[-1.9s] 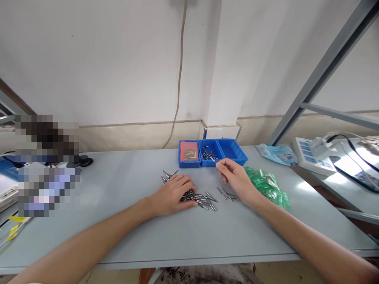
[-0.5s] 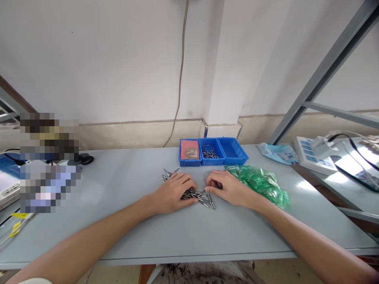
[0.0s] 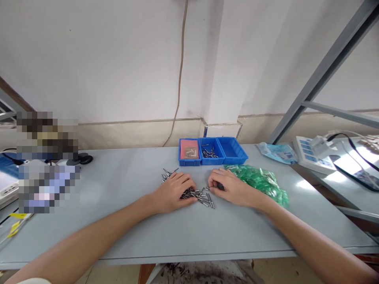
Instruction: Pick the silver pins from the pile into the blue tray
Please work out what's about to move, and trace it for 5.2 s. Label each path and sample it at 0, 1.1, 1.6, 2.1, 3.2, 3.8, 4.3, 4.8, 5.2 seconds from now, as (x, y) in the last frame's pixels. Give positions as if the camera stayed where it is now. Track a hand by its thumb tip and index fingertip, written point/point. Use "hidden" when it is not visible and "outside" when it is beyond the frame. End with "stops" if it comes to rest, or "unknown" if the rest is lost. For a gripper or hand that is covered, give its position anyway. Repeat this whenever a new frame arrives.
silver pin: (208, 189) (211, 166) (213, 162) (217, 158) stops
right hand: (213, 187)/(214, 190) (214, 168)/(211, 167) (215, 165)/(216, 166) (220, 160)/(216, 165) (219, 162)/(218, 164) (221, 158)/(220, 165) stops

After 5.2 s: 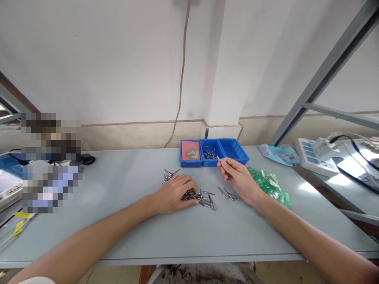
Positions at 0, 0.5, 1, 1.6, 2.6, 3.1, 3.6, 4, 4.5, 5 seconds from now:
left hand: (198, 202)/(195, 194) (199, 203)/(194, 194) (199, 205)/(195, 193) (200, 205)/(196, 192) (201, 215)/(193, 194) (200, 206)/(197, 197) (201, 216)/(196, 194) (201, 213)/(193, 195) (201, 209)/(192, 194) (201, 209)/(192, 195)

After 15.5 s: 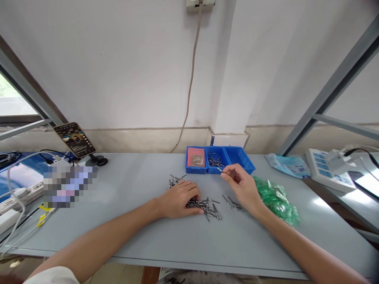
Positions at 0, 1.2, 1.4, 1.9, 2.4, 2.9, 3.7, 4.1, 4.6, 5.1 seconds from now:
silver pin: hidden hidden hidden hidden hidden (210, 197) (222, 177) (221, 171) (221, 171) (223, 168)
left hand: (204, 214)/(197, 202) (204, 214)/(197, 202) (204, 214)/(197, 202) (204, 214)/(197, 202) (203, 210)/(198, 202) (203, 208)/(198, 201) (202, 207)/(204, 200) (204, 226)/(208, 201) (205, 222)/(208, 201) (206, 220)/(207, 199)
right hand: (222, 173)/(224, 174) (224, 172)/(225, 173) (221, 175)/(223, 176) (229, 165)/(225, 169) (209, 209)/(210, 198) (210, 199)/(213, 200) (222, 172)/(222, 176) (222, 172)/(221, 169) (221, 173)/(222, 174) (227, 170)/(224, 174)

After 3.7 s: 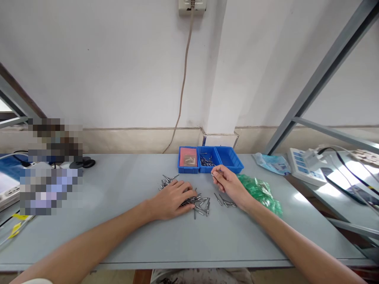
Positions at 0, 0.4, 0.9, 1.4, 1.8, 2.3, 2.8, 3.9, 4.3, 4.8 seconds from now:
silver pin: (213, 176) (212, 170) (212, 170) (214, 167) (214, 168) (215, 167) (215, 167) (213, 169) stops
left hand: (194, 206)/(196, 198) (196, 224)/(200, 199) (197, 220)/(199, 199) (197, 218)/(199, 198) (197, 216)/(199, 195) stops

